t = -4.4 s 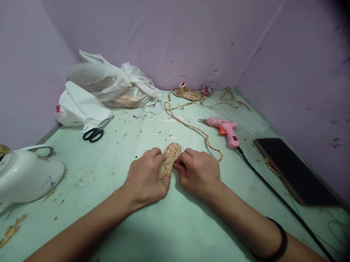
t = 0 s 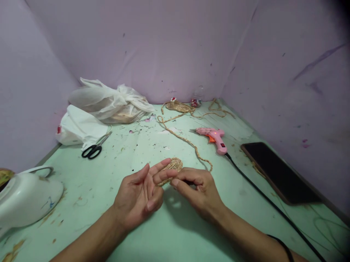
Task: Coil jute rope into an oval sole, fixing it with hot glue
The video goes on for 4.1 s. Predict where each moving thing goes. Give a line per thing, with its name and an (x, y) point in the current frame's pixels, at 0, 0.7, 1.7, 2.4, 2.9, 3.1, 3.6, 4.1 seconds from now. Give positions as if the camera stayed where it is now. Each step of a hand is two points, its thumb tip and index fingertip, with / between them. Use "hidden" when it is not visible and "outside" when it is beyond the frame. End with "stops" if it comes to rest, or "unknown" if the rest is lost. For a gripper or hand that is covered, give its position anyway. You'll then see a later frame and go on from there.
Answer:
coiled jute rope sole: (172, 170) (163, 173) (165, 174) (147, 158) (152, 160) (158, 164) (151, 159) (142, 155)
pink hot glue gun: (214, 136) (214, 136) (214, 136) (192, 150) (190, 149) (190, 152) (184, 159) (198, 150)
left hand: (152, 163)/(170, 161) (146, 156)/(156, 151) (157, 185)/(159, 179) (147, 167)/(145, 154) (151, 173)/(146, 154) (154, 180)/(150, 158) (150, 169)/(146, 154) (142, 166)/(135, 149)
right hand: (173, 180)/(169, 190) (204, 146)/(202, 144) (217, 149)/(217, 148) (194, 161)/(189, 160) (183, 161)/(184, 164) (180, 161)/(177, 164) (182, 181)/(178, 180) (193, 172)/(183, 160)

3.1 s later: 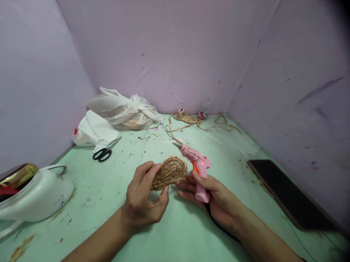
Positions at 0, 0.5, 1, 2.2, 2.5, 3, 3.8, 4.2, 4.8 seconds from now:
coiled jute rope sole: (168, 172) (160, 167) (153, 162) (156, 164) stops
pink hot glue gun: (199, 163) (193, 170) (206, 162) (198, 170) (198, 170) (201, 169) (206, 166) (207, 165) (212, 161)
left hand: (162, 187)/(162, 166) (159, 176)/(156, 161) (152, 173)/(148, 156) (155, 175)/(152, 159) (155, 174)/(153, 158) (155, 174)/(152, 159) (157, 174)/(155, 161) stops
right hand: (189, 172)/(186, 174) (193, 191)/(188, 189) (204, 183)/(192, 171) (201, 183)/(195, 185) (201, 184)/(197, 185) (203, 183)/(201, 186) (206, 179)/(208, 185) (207, 178)/(210, 184) (211, 175)/(215, 182)

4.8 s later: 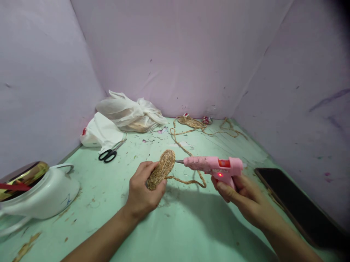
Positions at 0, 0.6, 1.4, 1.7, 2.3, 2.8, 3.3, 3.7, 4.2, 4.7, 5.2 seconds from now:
coiled jute rope sole: (161, 170) (162, 170) (161, 169) (162, 170) (163, 171) (165, 184) (169, 192) stops
pink hot glue gun: (219, 167) (221, 166) (217, 169) (223, 165) (222, 164) (231, 153) (231, 156) stops
left hand: (162, 179)/(160, 165) (162, 179)/(160, 166) (162, 177)/(160, 164) (162, 178)/(160, 165) (162, 180)/(161, 165) (160, 192)/(163, 181) (163, 200)/(167, 186) (163, 202)/(168, 188) stops
right hand: (217, 182)/(221, 190) (216, 180)/(221, 188) (215, 184)/(219, 190) (218, 179)/(223, 189) (217, 178)/(222, 186) (226, 161)/(228, 168) (229, 161)/(235, 168) (187, 198)/(186, 203) (190, 209)/(191, 213) (189, 204)/(187, 207) (189, 202)/(187, 206)

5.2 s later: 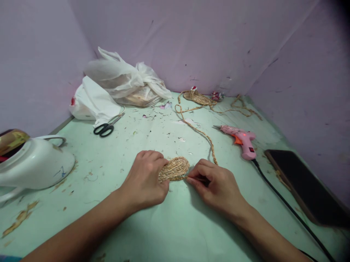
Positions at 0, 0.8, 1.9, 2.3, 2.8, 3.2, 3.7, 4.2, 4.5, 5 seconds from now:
left hand: (165, 179)/(170, 166) (171, 179)/(170, 168) stops
right hand: (192, 179)/(190, 183) (190, 176)/(193, 180) (207, 174)/(196, 175) (201, 170)/(196, 173) (202, 182)/(200, 185) (200, 173)/(194, 174) (193, 169)/(191, 171) (195, 162)/(192, 163) (198, 161)/(197, 165) (190, 160)/(193, 162)

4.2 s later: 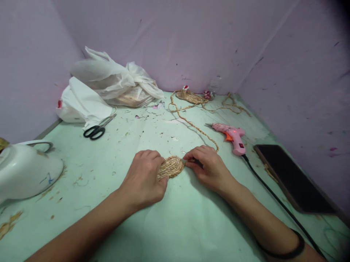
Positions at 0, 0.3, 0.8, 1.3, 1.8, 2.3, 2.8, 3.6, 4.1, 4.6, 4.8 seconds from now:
left hand: (164, 176)/(166, 168) (164, 176)/(166, 167) (165, 176)/(166, 170) (166, 175)/(167, 170) (165, 176)/(166, 174) (166, 176)/(167, 171) (162, 179)/(166, 169) (160, 177)/(159, 182) (159, 178)/(162, 182) (167, 174)/(171, 175) (165, 176)/(166, 183)
right hand: (188, 161)/(185, 162) (190, 160)/(189, 163) (183, 159)/(186, 161) (182, 170)/(181, 165) (184, 168)/(176, 173) (178, 170)/(173, 172) (174, 176)/(165, 181) (169, 176)/(164, 179) (169, 176)/(166, 177) (175, 175)/(169, 178) (174, 175)/(169, 180)

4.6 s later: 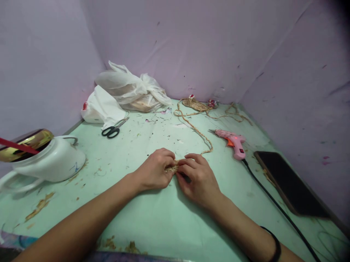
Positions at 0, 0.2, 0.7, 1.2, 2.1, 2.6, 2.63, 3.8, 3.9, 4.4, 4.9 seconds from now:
coiled jute rope sole: (173, 167) (173, 167) (174, 168) (174, 167) (175, 168) (182, 167) (182, 167) (204, 133) (207, 133) (176, 152) (172, 150)
left hand: (174, 170)/(177, 171) (172, 172)/(173, 178) (172, 170)/(172, 177) (172, 171)/(172, 177) (171, 171)/(170, 175) (170, 171)/(172, 172) (170, 171)/(172, 172) (177, 155)/(173, 150) (181, 158)/(178, 156) (186, 161)/(179, 162) (179, 155)/(170, 158)
right hand: (181, 172)/(176, 174) (180, 172)/(175, 176) (180, 172)/(176, 176) (180, 172)/(176, 177) (180, 173)/(176, 177) (210, 155)/(206, 152) (209, 156)/(204, 153) (206, 145)/(207, 142) (209, 144)/(209, 143) (180, 168)/(179, 161) (237, 143)/(241, 149)

